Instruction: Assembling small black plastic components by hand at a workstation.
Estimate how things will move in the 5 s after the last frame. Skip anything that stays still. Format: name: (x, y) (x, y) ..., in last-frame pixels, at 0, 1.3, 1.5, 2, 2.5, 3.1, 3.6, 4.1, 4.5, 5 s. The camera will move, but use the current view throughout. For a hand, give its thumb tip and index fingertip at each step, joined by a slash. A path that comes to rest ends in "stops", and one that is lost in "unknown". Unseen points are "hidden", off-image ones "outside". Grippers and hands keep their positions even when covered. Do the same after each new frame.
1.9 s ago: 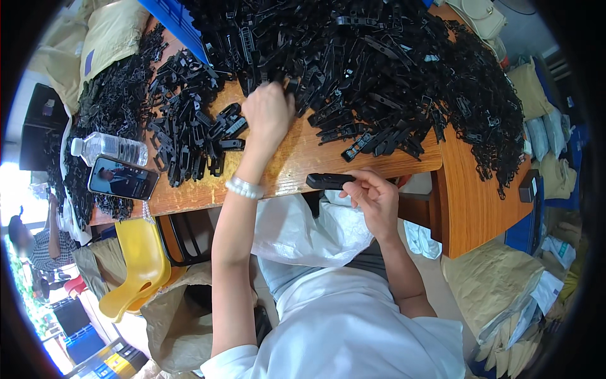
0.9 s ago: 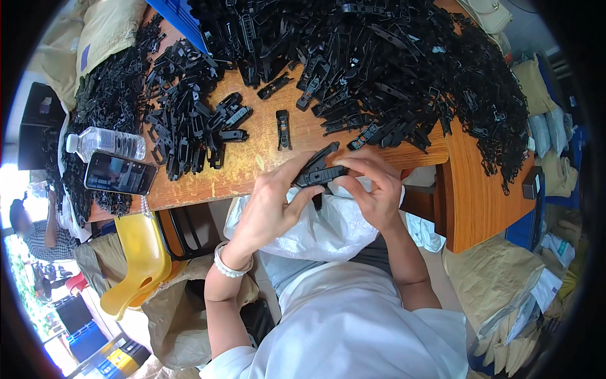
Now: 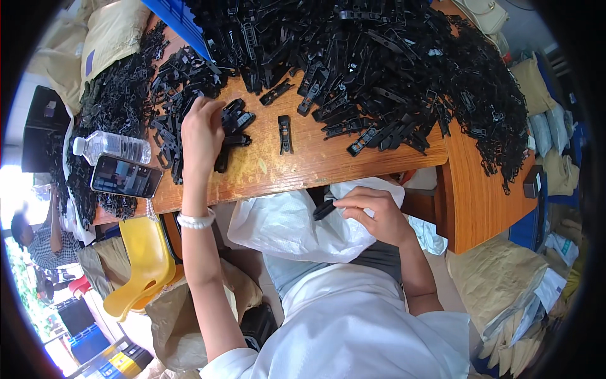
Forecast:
black plastic lever: (285, 135) (285, 135) (285, 135) (285, 135) (285, 135) (281, 131) (324, 171) (324, 178) (325, 180) hidden
black plastic clip body: hidden (299, 127) (306, 139) (324, 161) (333, 168) (347, 177) (338, 173) (336, 182) (338, 183) (322, 180)
left hand: (219, 112)/(224, 104) (303, 133)/(296, 126) (311, 139)/(304, 133) (315, 148)/(328, 132) (332, 181)/(332, 149) (280, 140)/(275, 138) (315, 182)/(321, 176) (317, 188)/(323, 183) (318, 189)/(325, 183) (337, 189)/(334, 187)
right hand: (346, 213)/(339, 202) (449, 103)/(449, 105) (460, 104)/(460, 102) (436, 125)/(436, 122) (348, 184)/(350, 177) (360, 182)/(356, 175) (358, 176)/(351, 175) (361, 181)/(353, 180) (362, 183)/(355, 180) (343, 197)/(347, 191)

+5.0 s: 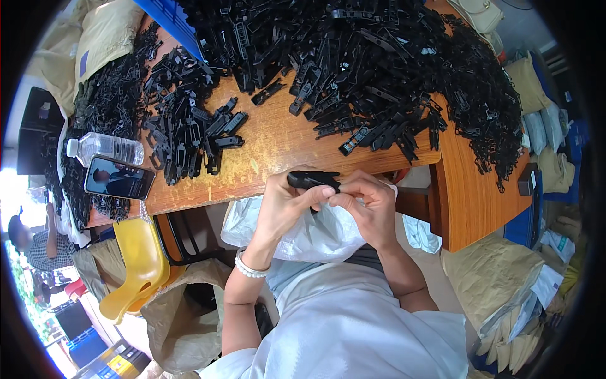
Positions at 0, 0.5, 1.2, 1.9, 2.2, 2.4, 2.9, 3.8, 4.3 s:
black plastic clip body: (314, 180) (325, 181) (315, 175) (321, 188) (317, 190) (313, 198) (319, 201) (317, 214) hidden
black plastic lever: hidden hidden (276, 97) (324, 167) (319, 172) (318, 175) (311, 186) hidden hidden
left hand: (329, 189)/(326, 187) (331, 184)/(330, 188) (274, 103)/(265, 101) (309, 202)/(315, 159) (321, 203)/(315, 168) (308, 183)/(311, 170) (315, 211)/(311, 179) (197, 117)/(208, 104) (247, 119)/(237, 118)
right hand: (335, 197)/(339, 191) (342, 191)/(339, 172) (331, 183)/(328, 169) (334, 194)/(332, 172) (332, 195)/(330, 176) (332, 200)/(326, 183) (336, 196)/(328, 171) (354, 212)/(347, 200) (453, 116)/(451, 111)

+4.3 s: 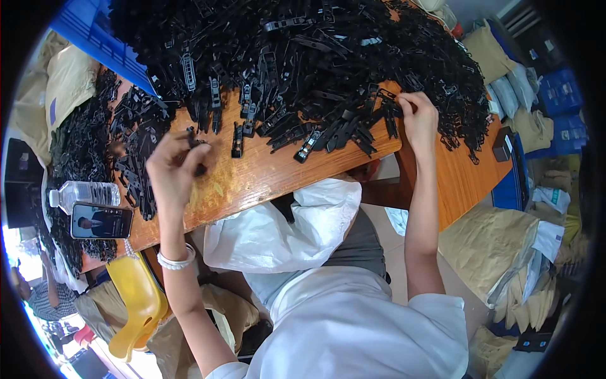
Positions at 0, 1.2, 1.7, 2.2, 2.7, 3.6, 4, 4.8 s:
black plastic lever: (238, 140) (238, 140) (230, 141) (265, 170) (265, 175) hidden hidden hidden
black plastic clip body: (194, 142) (274, 191) (297, 175) (278, 183) (271, 183) (283, 183) (282, 184) (276, 197)
black plastic lever: hidden hidden hidden hidden hidden hidden (177, 127) (268, 184)
left hand: (202, 147)/(193, 148) (284, 204)/(273, 181) (235, 158)/(229, 159) (252, 183)/(252, 177) (244, 182)/(261, 200) (202, 154)/(203, 150) (170, 128)/(166, 127) (273, 208)/(272, 185)
right hand: (409, 99)/(407, 95) (292, 203)/(287, 193) (308, 168)/(301, 174) (291, 181)/(284, 179) (290, 184)/(282, 179) (299, 184)/(290, 175) (300, 185)/(293, 176) (296, 197)/(288, 182)

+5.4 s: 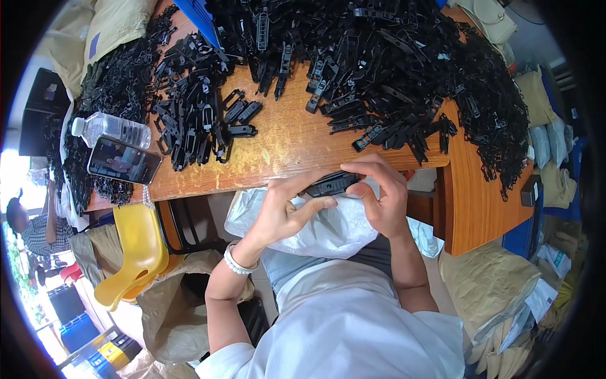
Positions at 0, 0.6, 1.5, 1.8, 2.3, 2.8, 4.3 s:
black plastic clip body: hidden hidden (301, 122) (304, 131) (304, 139) (325, 153) (296, 141)
left hand: (332, 204)/(330, 180) (230, 95)/(228, 93) (303, 135)/(302, 105) (305, 142)/(306, 114) (306, 150)/(302, 128) (326, 169)/(322, 148) (295, 152)/(287, 130)
right hand: (347, 188)/(347, 168) (419, 172)/(413, 167) (454, 122)/(460, 114) (459, 115)/(463, 107) (468, 111)/(468, 117) (423, 119)/(420, 117) (329, 129)/(324, 125)

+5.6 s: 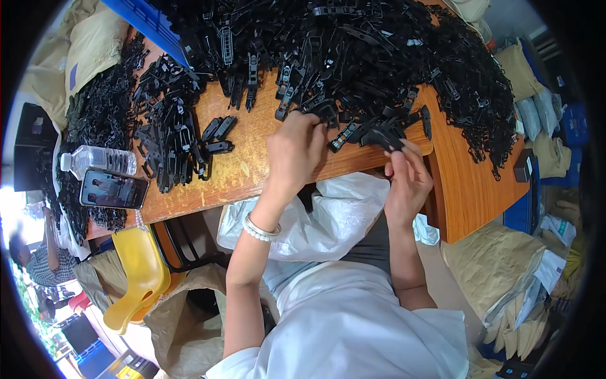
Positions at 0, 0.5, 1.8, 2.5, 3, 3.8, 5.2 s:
black plastic clip body: (386, 138) (323, 157) (325, 179) (337, 158) (310, 181) (314, 201) hidden
small black spring clip: hidden (289, 132) (289, 132) (289, 132) (289, 132) (289, 132) (283, 163)
black plastic lever: (322, 114) (306, 156) hidden hidden hidden hidden hidden
black plastic lever: hidden hidden hidden (272, 121) (307, 161) hidden hidden
left hand: (318, 130)/(312, 123) (307, 164)/(312, 159) (228, 52)/(218, 48) (264, 128)/(272, 107) (294, 198)/(298, 149) (303, 204)/(300, 180) (286, 178)/(279, 148)
right hand: (395, 153)/(392, 144) (349, 153)/(341, 156) (348, 179)/(344, 164) (354, 159)/(346, 145) (328, 181)/(323, 162) (324, 205)/(317, 186) (298, 171)/(293, 164)

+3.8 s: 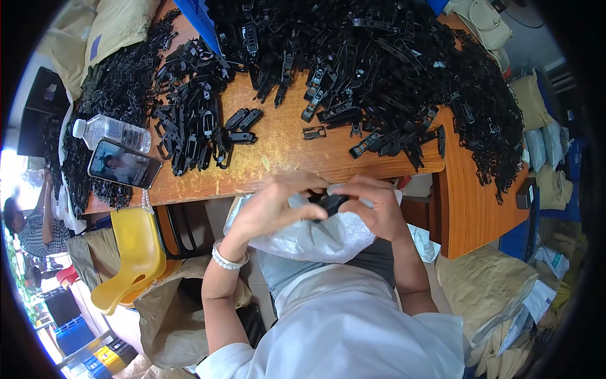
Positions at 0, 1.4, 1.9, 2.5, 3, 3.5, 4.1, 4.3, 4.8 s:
small black spring clip: (313, 133) (308, 161) hidden hidden hidden hidden hidden hidden hidden
black plastic clip body: hidden (302, 161) (345, 156) (335, 159) (331, 163) (322, 171) (337, 167) (334, 166) (312, 195)
black plastic lever: hidden hidden hidden (315, 158) (329, 154) hidden hidden hidden hidden
black plastic lever: hidden hidden hidden (263, 78) (263, 78) (263, 78) (256, 69) (252, 73) (316, 170)
left hand: (321, 203)/(320, 180) (308, 176)/(306, 146) (266, 89)/(263, 88) (310, 153)/(316, 145) (318, 173)/(331, 165) (338, 178)/(336, 177) (257, 75)/(250, 71) (248, 87)/(241, 82) (312, 164)/(323, 164)
right hand: (340, 207)/(336, 188) (321, 171)/(319, 163) (355, 170)/(354, 160) (355, 158)/(349, 158) (351, 163)/(354, 163) (339, 179)/(339, 162) (353, 174)/(353, 164) (353, 171)/(350, 160) (328, 193)/(325, 182)

